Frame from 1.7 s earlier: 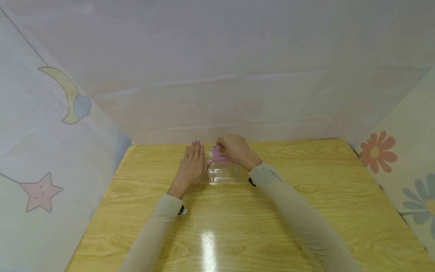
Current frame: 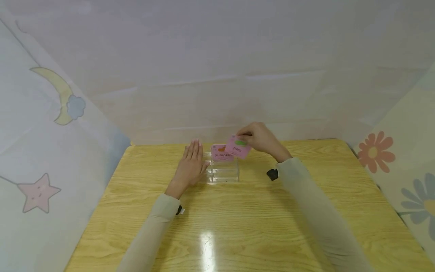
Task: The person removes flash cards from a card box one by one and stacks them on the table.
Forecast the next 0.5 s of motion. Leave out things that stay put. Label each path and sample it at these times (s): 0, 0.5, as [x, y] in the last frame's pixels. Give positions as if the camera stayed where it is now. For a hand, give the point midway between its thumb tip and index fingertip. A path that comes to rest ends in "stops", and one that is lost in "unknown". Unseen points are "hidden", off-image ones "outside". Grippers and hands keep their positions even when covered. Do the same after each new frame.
pink pea flash card: [239, 147] [254, 151]
right hand: [243, 137] [261, 140]

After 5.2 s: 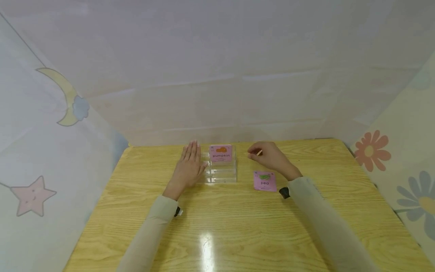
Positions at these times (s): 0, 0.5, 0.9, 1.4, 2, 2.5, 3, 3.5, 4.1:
right hand: [253, 156] [245, 151] [238, 150] [229, 152] [224, 153] [223, 152] [223, 151] stops

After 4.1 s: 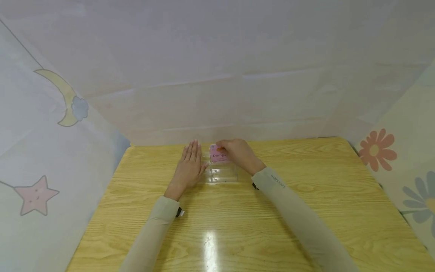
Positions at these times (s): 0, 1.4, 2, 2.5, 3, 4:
pink pumpkin flash card: [220, 154] [220, 154] [221, 153] [221, 150] [218, 148] [233, 146]
right hand: [223, 148] [222, 147] [223, 147] [225, 143] [226, 142] [244, 138]

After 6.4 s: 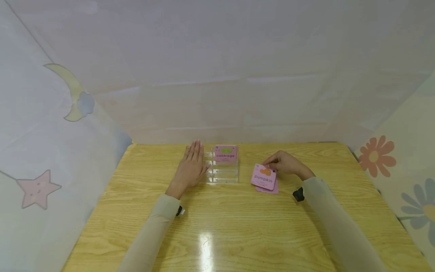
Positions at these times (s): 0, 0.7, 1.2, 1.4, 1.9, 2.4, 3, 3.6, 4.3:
pink pumpkin flash card: [264, 177] [265, 180] [268, 182] stops
right hand: [271, 167] [271, 170] [272, 172] [272, 172] [270, 173] [270, 172] [267, 165] [265, 162] [260, 157]

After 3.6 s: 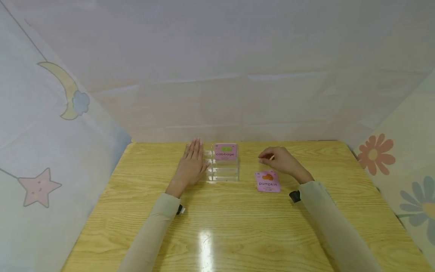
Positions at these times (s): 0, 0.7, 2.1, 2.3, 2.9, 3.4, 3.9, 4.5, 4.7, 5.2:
right hand: [265, 160] [259, 156] [236, 152] [234, 153] [227, 153] [228, 152] [228, 151] stops

